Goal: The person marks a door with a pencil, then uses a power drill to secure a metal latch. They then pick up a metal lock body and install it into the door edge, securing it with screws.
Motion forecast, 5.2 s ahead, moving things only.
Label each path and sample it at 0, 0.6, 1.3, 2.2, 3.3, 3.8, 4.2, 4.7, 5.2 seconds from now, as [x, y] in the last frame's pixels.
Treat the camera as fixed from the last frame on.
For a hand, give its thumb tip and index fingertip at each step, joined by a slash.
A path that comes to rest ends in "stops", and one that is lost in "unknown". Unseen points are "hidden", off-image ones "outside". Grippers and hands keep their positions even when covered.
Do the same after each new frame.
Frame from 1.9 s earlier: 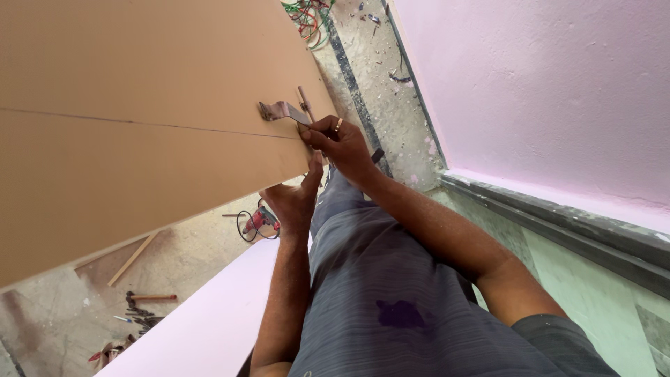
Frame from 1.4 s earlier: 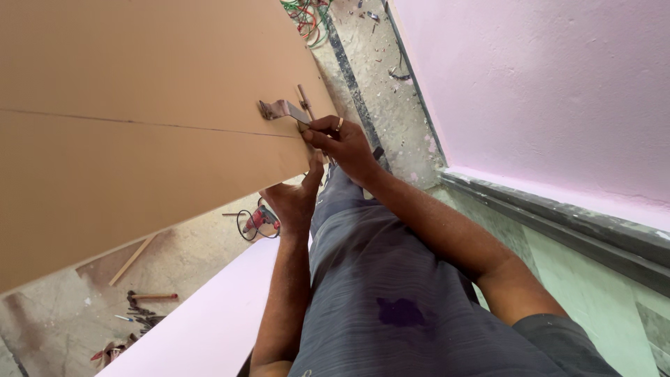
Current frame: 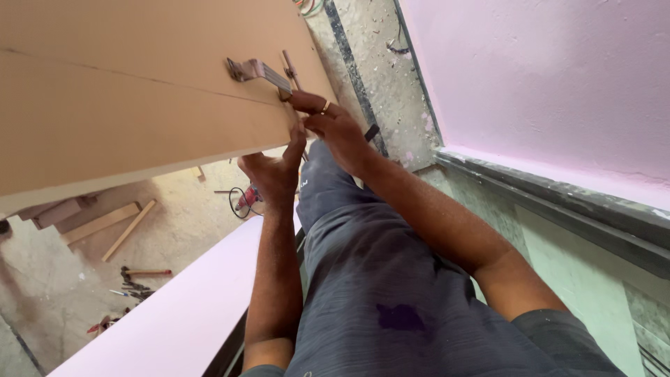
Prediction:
beige wooden door: [147, 89] [174, 84] [231, 100] [259, 110] hidden hidden hidden [294, 83] [299, 82]
small metal nut: hidden hidden hidden hidden hidden [406, 117] [391, 98] [365, 67] [297, 53]
left hand: [299, 124]/[274, 116] [296, 122]/[261, 113] [315, 128]/[280, 114] [310, 118]/[279, 125] unknown
right hand: [308, 118]/[296, 99] [307, 118]/[298, 108] [429, 151]/[428, 145] [350, 82]/[343, 76] [391, 37]/[392, 39] [405, 121]/[404, 115] [400, 115]/[403, 113] [363, 65]/[365, 63] [304, 56]/[299, 44]

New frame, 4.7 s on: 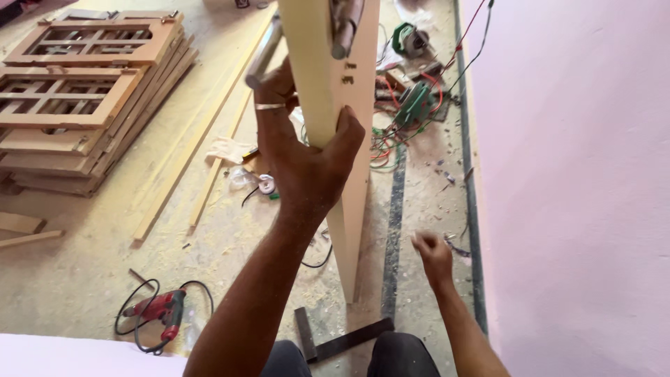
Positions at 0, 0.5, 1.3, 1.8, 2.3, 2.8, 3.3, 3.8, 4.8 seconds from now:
beige wooden door: [337, 94] [347, 94] [359, 87] [376, 68] [366, 51] [372, 68] [373, 72] [348, 81] [341, 94]
small metal nut: [415, 239] [370, 67] [382, 65] hidden hidden hidden hidden hidden hidden
left hand: [344, 109]/[304, 72] [359, 110]/[321, 57] [379, 109]/[338, 66] [399, 103]/[341, 35] [397, 96]/[341, 34] [398, 101]/[342, 32] [401, 103]/[342, 37] [369, 106]/[322, 61] [359, 107]/[320, 67]
right hand: [413, 234]/[416, 236] [377, 77]/[381, 57] [389, 76]/[393, 59] [410, 59]/[408, 49] [429, 75]/[411, 57] [436, 91]/[405, 60] [431, 92]/[398, 61] [387, 106]/[374, 65] [379, 96]/[368, 71]

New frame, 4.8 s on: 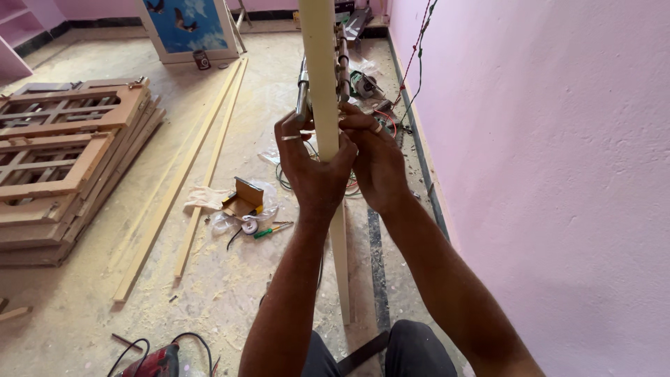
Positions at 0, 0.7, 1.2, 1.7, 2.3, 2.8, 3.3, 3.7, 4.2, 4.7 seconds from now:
beige wooden door: [328, 131] hidden hidden [350, 190] [335, 147] [340, 140] [339, 140] [342, 139] stops
small metal nut: hidden hidden [427, 356] [409, 290] [362, 113] [366, 109] [354, 115] [355, 115] hidden hidden
right hand: [353, 130]/[343, 114] [460, 298]/[456, 306] [423, 359]/[423, 352] [413, 335]/[419, 335] [376, 123]/[369, 110] [375, 120]/[368, 108] [360, 121]/[357, 104] [362, 120]/[358, 111] [385, 117]/[361, 114] [390, 130]/[359, 122]

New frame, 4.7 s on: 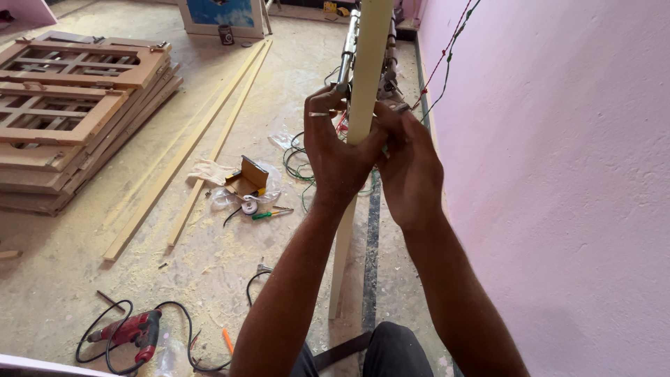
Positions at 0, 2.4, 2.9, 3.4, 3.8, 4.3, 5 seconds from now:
beige wooden door: [361, 117] hidden hidden [376, 141] [401, 37] outside outside
metal latch keeper plate: [347, 97] [364, 90] [373, 89] [378, 93] [377, 90] [385, 86] [393, 92]
left hand: [380, 122]/[346, 92] [342, 99]/[337, 101] [369, 97]/[377, 95] [369, 97]/[379, 101] [368, 91]/[382, 94] [376, 86]/[386, 88] [383, 91]/[391, 91]

